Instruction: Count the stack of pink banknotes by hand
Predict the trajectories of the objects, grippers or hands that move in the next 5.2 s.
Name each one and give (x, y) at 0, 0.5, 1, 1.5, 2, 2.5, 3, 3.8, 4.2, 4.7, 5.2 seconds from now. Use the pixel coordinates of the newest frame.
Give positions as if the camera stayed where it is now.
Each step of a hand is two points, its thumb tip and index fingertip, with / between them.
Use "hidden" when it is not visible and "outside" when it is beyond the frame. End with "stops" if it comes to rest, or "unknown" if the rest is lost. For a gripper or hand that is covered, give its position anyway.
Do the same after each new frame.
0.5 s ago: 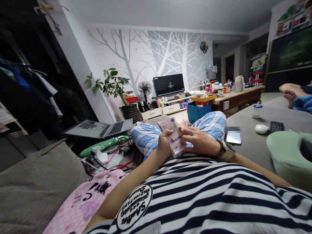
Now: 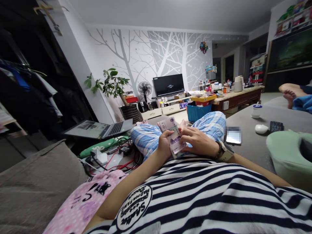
stack of pink banknotes: (172, 136) (182, 135) (187, 128) (192, 132) (192, 131) (184, 129) (183, 130) (182, 130) (182, 130) (182, 131) (183, 135)
left hand: (173, 131)/(179, 123) (185, 137)/(182, 122) (187, 127)/(182, 123) (191, 133)/(192, 135) (191, 134)/(191, 136) (185, 129)/(185, 132) (182, 130)/(182, 129) (182, 129)/(181, 129) (176, 129)/(180, 126) (178, 129)/(181, 128) (183, 130)/(182, 124)
right hand: (179, 149)/(179, 146) (181, 128)/(178, 127) (190, 125)/(187, 129) (186, 130)/(190, 133) (191, 124)/(188, 129) (190, 120)/(188, 129) (191, 120)/(192, 125) (186, 124)/(194, 130) (186, 127)/(192, 131) (191, 125)/(191, 134) (187, 124)/(193, 129)

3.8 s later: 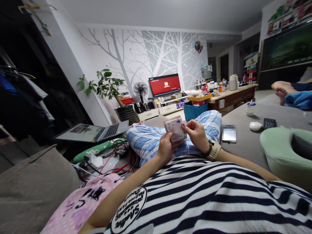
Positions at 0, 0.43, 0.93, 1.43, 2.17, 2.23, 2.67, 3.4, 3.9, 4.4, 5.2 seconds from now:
stack of pink banknotes: (175, 131) (175, 131) (175, 132) (176, 136) stops

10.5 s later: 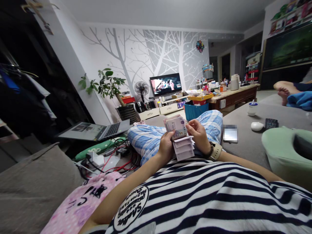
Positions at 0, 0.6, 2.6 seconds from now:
left hand: (178, 128)/(177, 125) (176, 126)/(178, 124) (174, 123)/(179, 124)
right hand: (183, 123)/(188, 128) (182, 123)/(187, 130) (183, 129)/(184, 135)

